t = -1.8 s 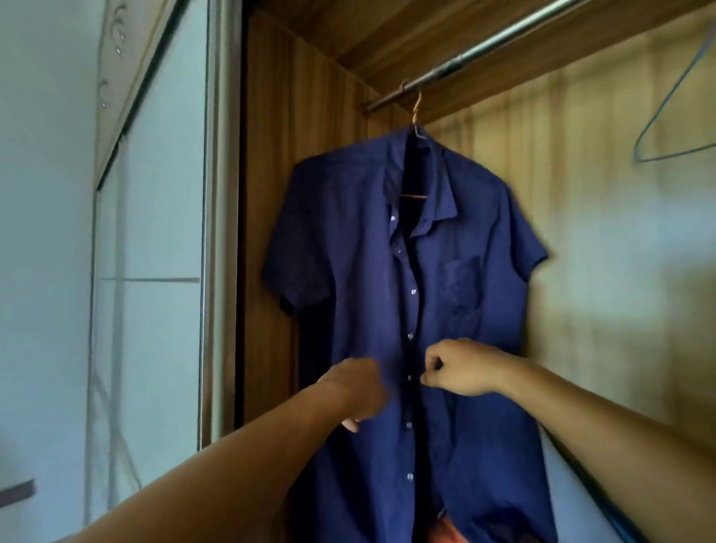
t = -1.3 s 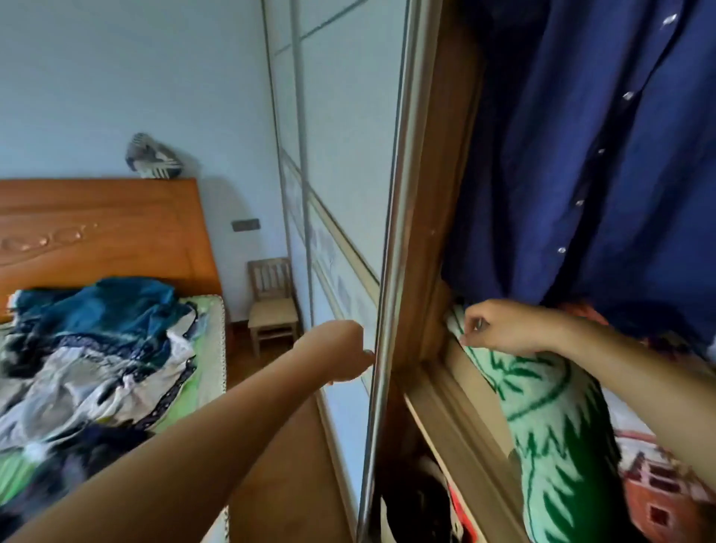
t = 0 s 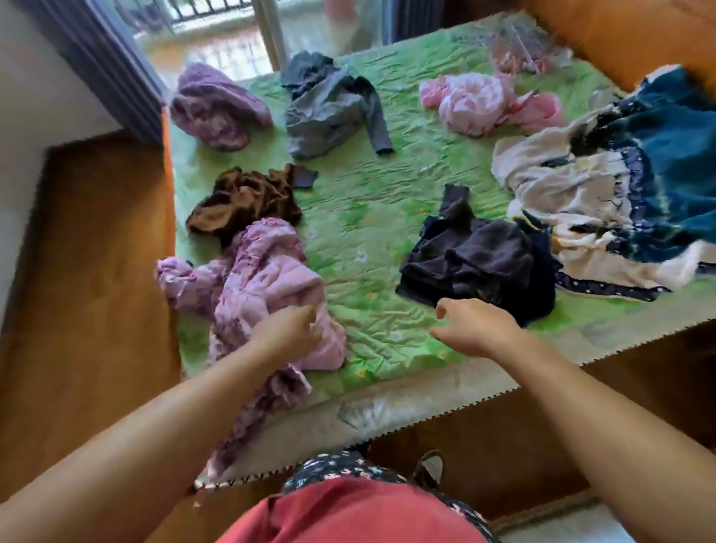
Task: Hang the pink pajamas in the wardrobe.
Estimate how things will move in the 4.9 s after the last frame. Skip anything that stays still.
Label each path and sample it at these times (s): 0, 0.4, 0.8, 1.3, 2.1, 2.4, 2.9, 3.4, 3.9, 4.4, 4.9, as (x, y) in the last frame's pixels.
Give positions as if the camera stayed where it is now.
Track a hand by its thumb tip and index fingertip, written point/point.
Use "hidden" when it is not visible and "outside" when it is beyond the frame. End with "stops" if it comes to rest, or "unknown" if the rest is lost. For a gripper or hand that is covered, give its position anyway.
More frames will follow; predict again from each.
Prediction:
pink floral pajama jacket: (263, 302) (263, 302) (263, 302) (263, 302) (265, 302) (246, 306) (164, 288) (86, 211) (83, 222) (156, 200) (325, 177)
left hand: (321, 329)/(314, 328) (232, 407)/(226, 406) (205, 403)/(198, 405) (275, 394)/(269, 391) (247, 317)/(235, 314) (201, 328)/(200, 322) (55, 239)/(51, 231) outside outside outside (206, 26)/(205, 23)
right hand: (430, 326)/(440, 316) (337, 341)/(342, 330) (289, 331)/(284, 322) (263, 345)/(252, 349) (266, 273)/(261, 271) (242, 273)/(247, 266) (120, 202)/(127, 172) (118, 56)/(100, 10) (96, 49)/(91, 9) outside (471, 21)/(480, 8)

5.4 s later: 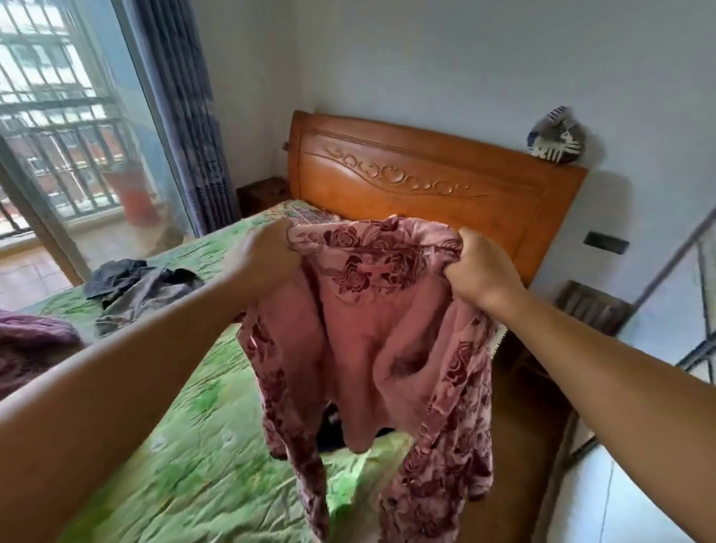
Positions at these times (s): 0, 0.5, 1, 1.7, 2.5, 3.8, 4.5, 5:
pink floral pajama jacket: (380, 358) (509, 375) (588, 444) outside hidden hidden hidden hidden
left hand: (310, 246)/(299, 245) (495, 270)/(482, 273) (632, 350)/(617, 349) outside unknown
right hand: (449, 259)/(452, 251) (614, 319)/(628, 314) outside unknown

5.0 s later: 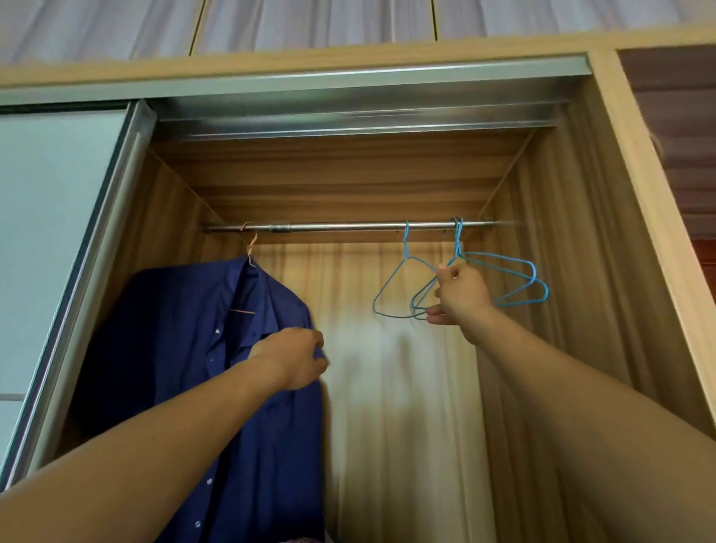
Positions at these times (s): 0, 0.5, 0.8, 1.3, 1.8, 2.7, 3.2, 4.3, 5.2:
pink floral pajama jacket: outside outside outside outside outside outside outside (321, 533) (348, 449)
blue wire hanger: (407, 291) (397, 266) (367, 297) (292, 443) outside outside outside (333, 430) (344, 384)
left hand: (321, 355)/(320, 339) (298, 363)/(299, 347) (309, 369)/(298, 353) (303, 407)/(295, 423) (261, 496)/(256, 516) (313, 499)/(310, 512) (329, 519)/(330, 508) (321, 409)/(310, 409) (289, 289)/(283, 307)
right hand: (439, 264)/(440, 277) (448, 269)/(440, 265) (480, 249)/(464, 265) (430, 413)/(425, 414) outside (368, 466)/(357, 473) outside/(356, 504) (359, 407)/(374, 391) (404, 377)/(398, 354)

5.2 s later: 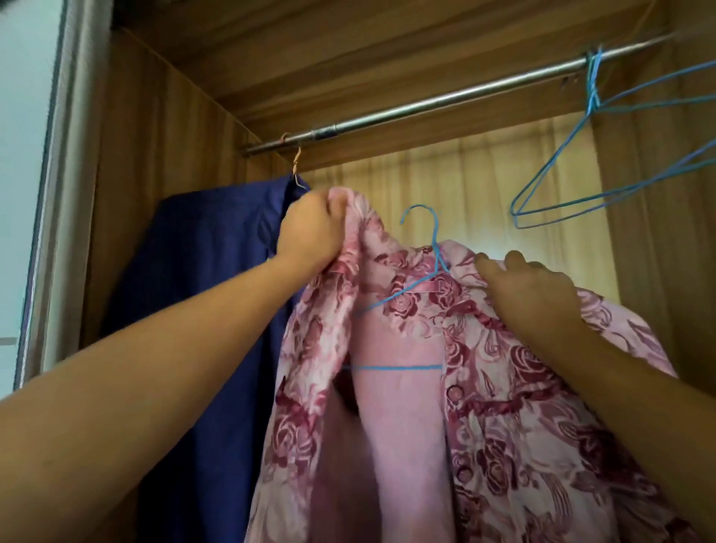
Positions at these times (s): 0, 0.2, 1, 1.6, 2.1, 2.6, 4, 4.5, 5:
pink floral pajama jacket: (436, 409) (435, 395) (403, 377) (381, 318) (340, 292) (323, 282) (315, 374) stops
blue wire hanger: (427, 319) (435, 299) (400, 285) (385, 256) (362, 232) (339, 199) (326, 227) (326, 227) hidden
left hand: (335, 196)/(330, 220) (413, 217)/(411, 240) (370, 245)/(370, 219) (348, 237)/(367, 205) (325, 206)/(317, 195) (298, 165)/(299, 155) (302, 396)/(297, 389) outside outside
right hand: (509, 303)/(498, 272) (499, 271)/(498, 243) (468, 285)/(475, 264) (428, 227)/(437, 220) (402, 217)/(396, 208) (369, 187)/(371, 180) (379, 374)/(380, 372) outside outside

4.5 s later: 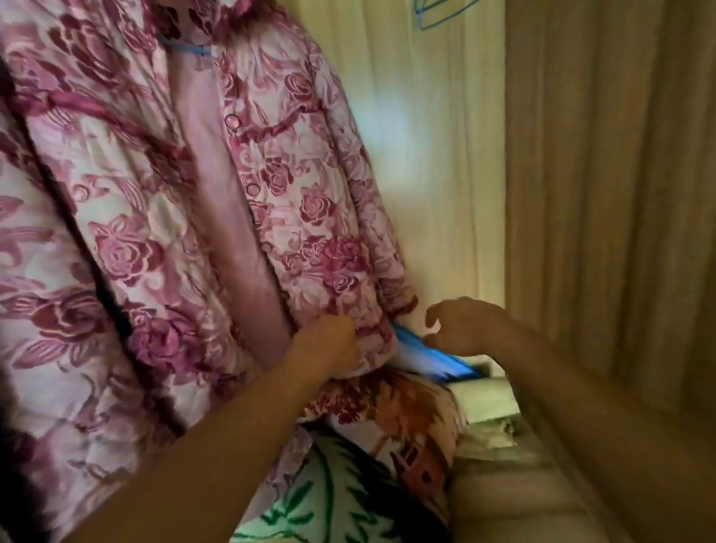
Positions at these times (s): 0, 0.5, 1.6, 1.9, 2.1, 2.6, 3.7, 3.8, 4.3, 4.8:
left hand: (358, 345)/(344, 346) (459, 501)/(445, 491) unknown
right hand: (418, 341)/(425, 328) outside/(557, 538) unknown

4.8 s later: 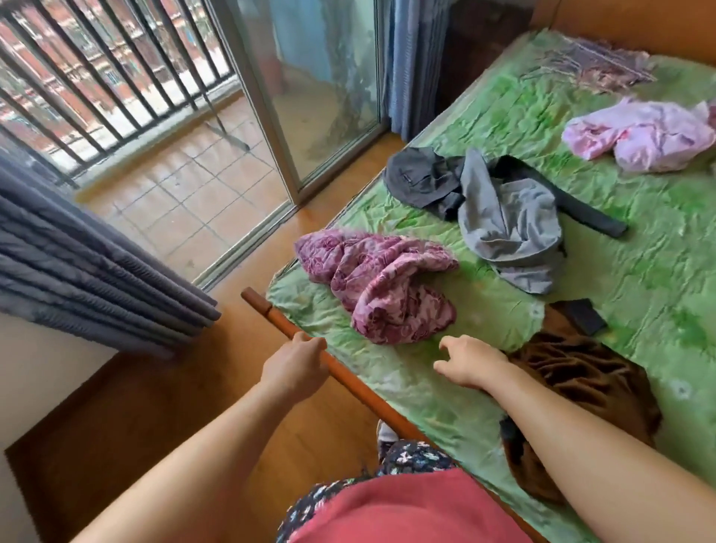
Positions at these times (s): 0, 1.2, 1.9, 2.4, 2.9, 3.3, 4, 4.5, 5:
pink floral pajama pants: (380, 282) (387, 284) (371, 291) (382, 258) (368, 238) (362, 227) (359, 144) outside outside
left hand: (329, 358)/(326, 343) (376, 267)/(401, 245) (383, 274)/(381, 269) (371, 229)/(379, 215) (370, 214)/(396, 176) (353, 176)/(365, 161) (348, 48)/(360, 35) outside outside
right hand: (434, 360)/(441, 348) (420, 260)/(453, 270) (428, 278)/(436, 288) (435, 238)/(447, 223) (471, 206)/(444, 180) (491, 198)/(479, 188) (507, 66)/(537, 64) outside unknown

